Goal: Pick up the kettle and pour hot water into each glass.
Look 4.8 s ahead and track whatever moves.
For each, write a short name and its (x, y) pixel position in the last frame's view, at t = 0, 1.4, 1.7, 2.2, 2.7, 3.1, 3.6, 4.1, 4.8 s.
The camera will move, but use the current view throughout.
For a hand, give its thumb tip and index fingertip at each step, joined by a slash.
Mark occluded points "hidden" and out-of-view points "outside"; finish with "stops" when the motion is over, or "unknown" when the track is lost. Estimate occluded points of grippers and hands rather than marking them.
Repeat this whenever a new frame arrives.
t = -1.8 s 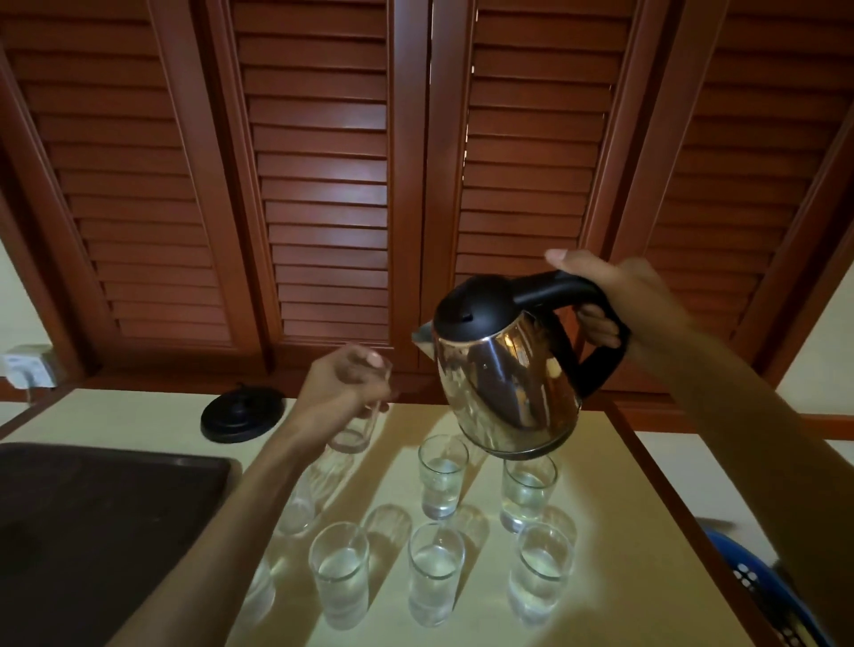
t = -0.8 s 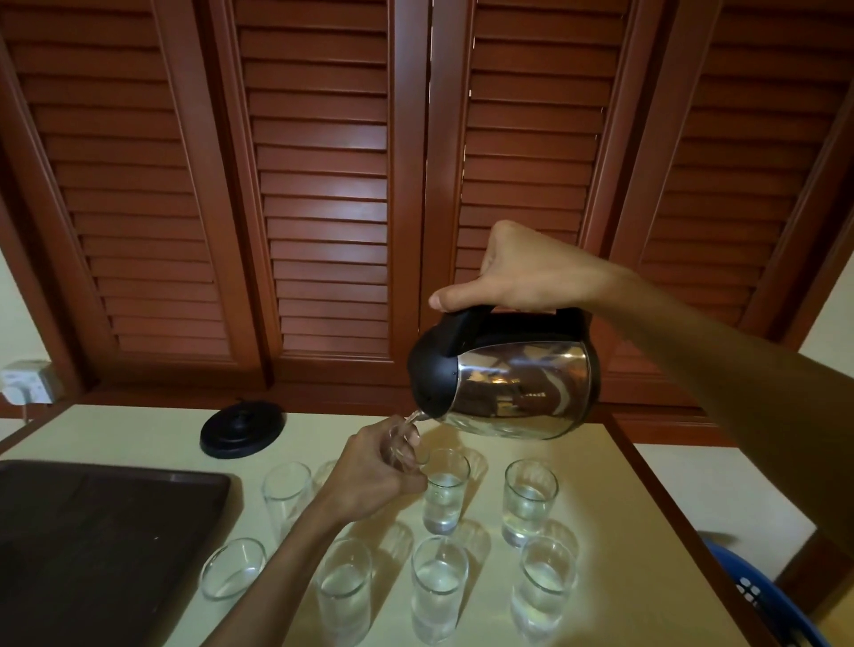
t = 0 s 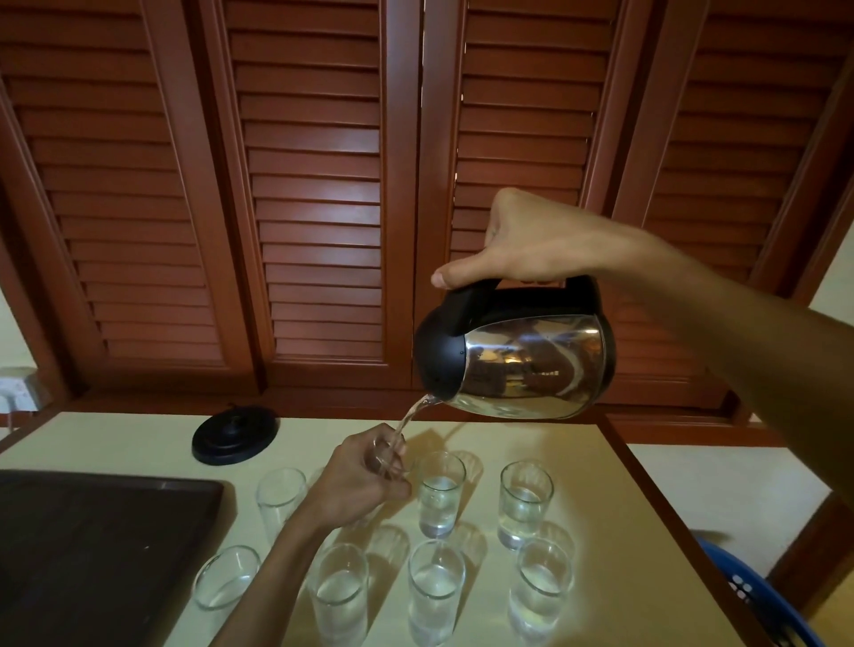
steel electric kettle with black handle: (514, 355) (507, 386) (499, 385) (483, 408) (492, 418) (480, 428) (456, 434) (449, 435) (438, 399)
clear drinking glass: (379, 474) (386, 463) (380, 444) (376, 449) (372, 474) (376, 496) stops
clear drinking glass: (283, 504) (283, 504) (283, 504) (283, 504) (283, 504) (283, 504) (283, 504) (285, 506) (298, 419)
left hand: (402, 494)/(404, 464) (418, 475)/(412, 444) (417, 446)/(409, 419) (413, 445)/(397, 416) (412, 485)/(382, 454) (401, 508)/(382, 473) (364, 472)/(338, 433) (308, 512)/(280, 481) (339, 430)/(325, 401)
right hand: (431, 279)/(502, 276) (443, 302)/(506, 315) (463, 281)/(526, 315) (518, 296)/(549, 349) (556, 312)/(585, 367) (541, 329)/(571, 379) (509, 331)/(547, 388) (493, 328)/(534, 384) (463, 288)/(514, 340)

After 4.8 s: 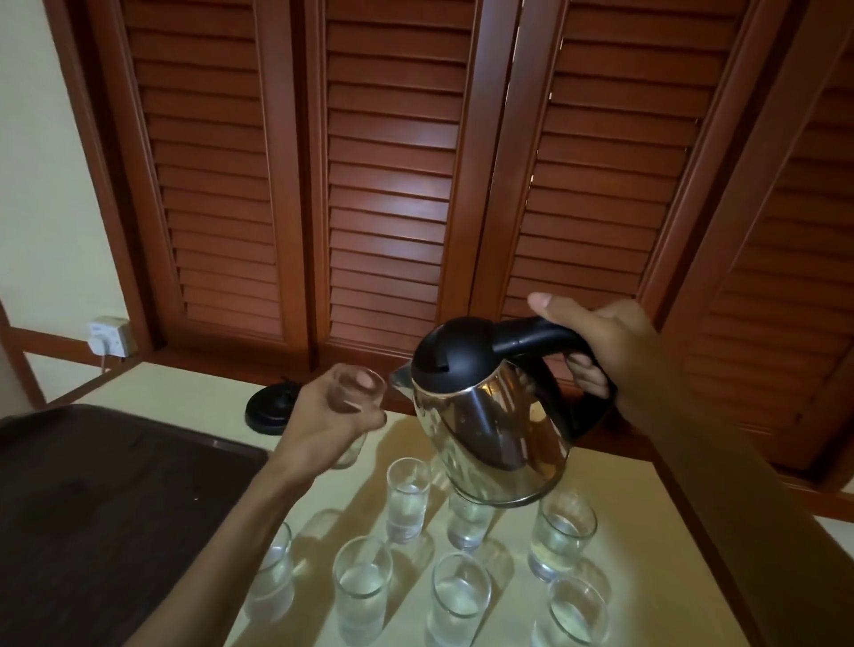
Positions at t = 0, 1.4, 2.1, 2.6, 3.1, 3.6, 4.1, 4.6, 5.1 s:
steel electric kettle with black handle: (488, 412) (491, 357) (494, 350) (487, 361) (464, 398) (479, 409) (430, 400) (305, 344) (267, 354)
clear drinking glass: (350, 416) (357, 456) (357, 462) (358, 461) (348, 451) (337, 445) (339, 471) stops
left hand: (382, 424)/(373, 393) (389, 476)/(384, 445) (390, 486)/(386, 453) (391, 483)/(385, 452) (389, 461)/(381, 433) (381, 454)/(352, 430) (349, 500)/(352, 467) (257, 306)/(298, 307) (250, 298)/(259, 312)
right hand: (532, 300)/(580, 363) (398, 290)/(483, 276) (395, 286)/(480, 269) (392, 294)/(474, 281) (409, 305)/(495, 321) (527, 304)/(567, 367) (504, 300)/(531, 361) (389, 279)/(375, 322) (345, 320)/(324, 347)

